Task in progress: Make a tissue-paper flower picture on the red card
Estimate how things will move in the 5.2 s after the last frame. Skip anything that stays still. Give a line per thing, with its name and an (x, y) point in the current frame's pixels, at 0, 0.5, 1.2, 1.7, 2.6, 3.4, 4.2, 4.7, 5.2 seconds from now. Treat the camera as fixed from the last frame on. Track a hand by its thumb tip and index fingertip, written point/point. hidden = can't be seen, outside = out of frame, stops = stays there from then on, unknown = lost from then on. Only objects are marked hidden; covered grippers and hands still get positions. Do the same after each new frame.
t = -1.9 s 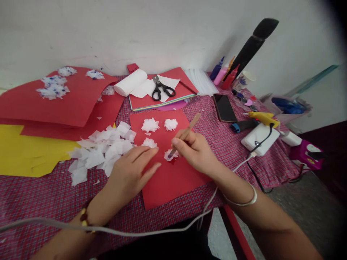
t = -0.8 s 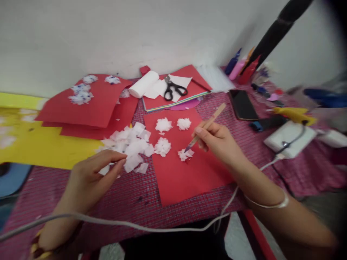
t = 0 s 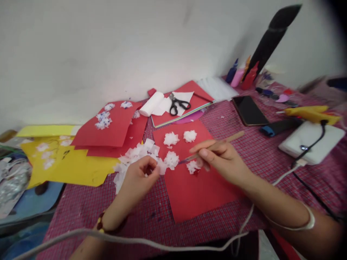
wooden craft stick: (211, 147) (203, 157) (203, 154) (203, 157) (218, 134) (206, 142) (210, 137) (209, 140) (208, 142)
white tissue square: (162, 168) (171, 169) (173, 169) (176, 176) (205, 161) (200, 164) hidden hidden hidden
left hand: (159, 167)/(156, 173) (173, 167)/(169, 161) (170, 169)/(168, 166) (176, 175)/(173, 177) (178, 175)/(179, 174) (179, 179)/(181, 184) (139, 183)/(145, 178) (155, 170)/(156, 166) (147, 162)/(147, 165)
right hand: (198, 150)/(192, 156) (191, 162)/(183, 163) (190, 160)/(185, 161) (193, 165)/(188, 160) (206, 146)/(208, 153) (199, 153)/(202, 159) (197, 148)/(201, 153) (196, 149)/(199, 155) (195, 151)/(196, 158)

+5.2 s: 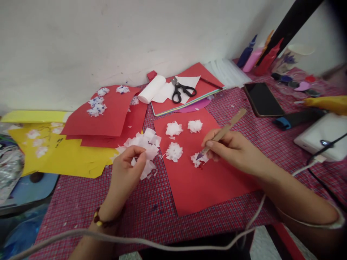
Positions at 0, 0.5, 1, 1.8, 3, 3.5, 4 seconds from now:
wooden craft stick: (222, 134) (213, 163) (215, 161) (205, 147) (214, 142) (230, 130) (215, 138)
white tissue square: (146, 167) (172, 165) (172, 168) (181, 167) (206, 159) hidden hidden
left hand: (147, 154)/(147, 158) (174, 169)/(172, 165) (170, 166)/(171, 161) (180, 169)/(186, 164) (193, 158)/(194, 162) (181, 153)/(181, 149) (153, 160)/(152, 160)
right hand: (205, 144)/(205, 152) (195, 167)/(183, 171) (193, 166)/(183, 167) (197, 146)/(194, 154) (206, 148)/(209, 156) (218, 133)/(221, 142) (206, 143)/(210, 149)

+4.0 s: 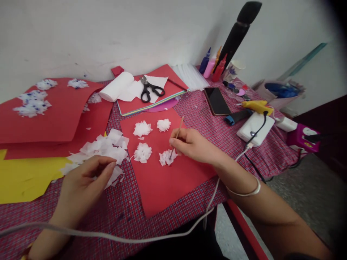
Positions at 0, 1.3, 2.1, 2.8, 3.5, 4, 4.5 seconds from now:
wooden craft stick: (177, 135) (177, 144) (174, 149) (174, 151) (181, 151) (172, 152) (168, 158)
white tissue square: hidden (108, 186) (108, 186) (108, 186) (131, 187) (149, 188) (141, 176)
left hand: (116, 164)/(116, 165) (105, 168)/(103, 172) (104, 171)/(102, 174) (106, 172)/(106, 168) (126, 178)/(132, 165) (147, 189)/(146, 194) (141, 181)/(140, 177)
right hand: (170, 140)/(174, 147) (170, 147)/(182, 154) (177, 155)/(179, 158) (175, 155)/(178, 157) (164, 169)/(172, 167) (160, 159)/(163, 170) (166, 160)/(154, 164)

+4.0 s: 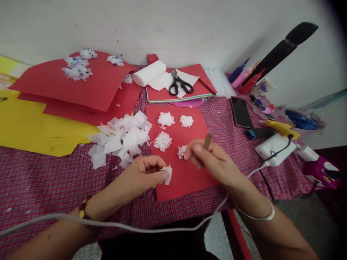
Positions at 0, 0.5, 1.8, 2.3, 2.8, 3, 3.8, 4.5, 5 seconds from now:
wooden craft stick: (206, 145) (204, 150) (195, 154) (209, 134) (215, 133) (221, 131) (205, 140) (229, 133) (218, 139)
white tissue square: (167, 174) (160, 162) (156, 162) (186, 157) (191, 166) (191, 166) (195, 181) (185, 159) (194, 155)
left hand: (169, 174)/(167, 178) (164, 165)/(162, 162) (158, 159)/(158, 158) (163, 172)/(170, 168) (163, 173)/(169, 172) (164, 172)/(171, 173) (187, 182)/(188, 187) (178, 160)/(178, 166) (178, 158)/(182, 161)
right hand: (194, 148)/(190, 160) (201, 151)/(188, 152) (186, 161)/(182, 155) (201, 134)/(199, 145) (208, 131)/(205, 141) (213, 130)/(208, 139) (201, 143)/(199, 151) (219, 133)/(216, 143) (211, 141)/(208, 150)

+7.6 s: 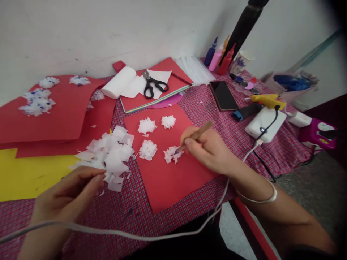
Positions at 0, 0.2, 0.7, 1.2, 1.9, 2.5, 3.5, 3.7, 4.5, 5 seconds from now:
wooden craft stick: (194, 137) (197, 134) (211, 130) (206, 151) (217, 149) (180, 137) (193, 138) (192, 141) (186, 156) (188, 153)
white tissue square: (178, 154) (176, 160) (190, 161) (182, 159) (181, 154) hidden hidden hidden hidden hidden
white tissue square: hidden hidden hidden hidden hidden (114, 185) (140, 155) (139, 165) (149, 164) (145, 161)
right hand: (185, 143)/(184, 152) (188, 139)/(189, 152) (203, 130)/(201, 137) (197, 153)/(193, 159) (209, 149)/(201, 151) (169, 140)/(172, 154) (186, 138)/(178, 146) (185, 141)/(177, 147) (178, 161)/(169, 164) (180, 157)/(170, 160)

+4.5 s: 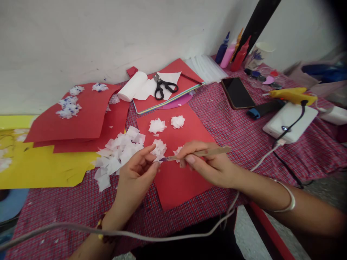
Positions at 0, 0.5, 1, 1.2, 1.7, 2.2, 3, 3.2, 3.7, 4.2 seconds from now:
wooden craft stick: (196, 154) (198, 151) (198, 136) (209, 134) (203, 147) (195, 150) (197, 152) (193, 147) (199, 129) (195, 138)
white tissue square: (159, 161) (156, 158) (172, 151) (183, 151) (188, 156) hidden hidden hidden hidden hidden
left hand: (159, 162)/(156, 146) (155, 159)/(150, 152) (168, 157)/(174, 160) (179, 153)/(184, 155) (175, 153)/(179, 151) (170, 166)/(175, 154) (165, 175)/(169, 172) stops
right hand: (187, 158)/(179, 161) (189, 154)/(179, 157) (195, 127)/(190, 136) (204, 128)/(197, 139) (193, 151)/(188, 157) (186, 151)/(184, 157) (186, 153)/(183, 160) (183, 149)/(183, 157) (186, 134)/(189, 145) (185, 143)/(187, 153)

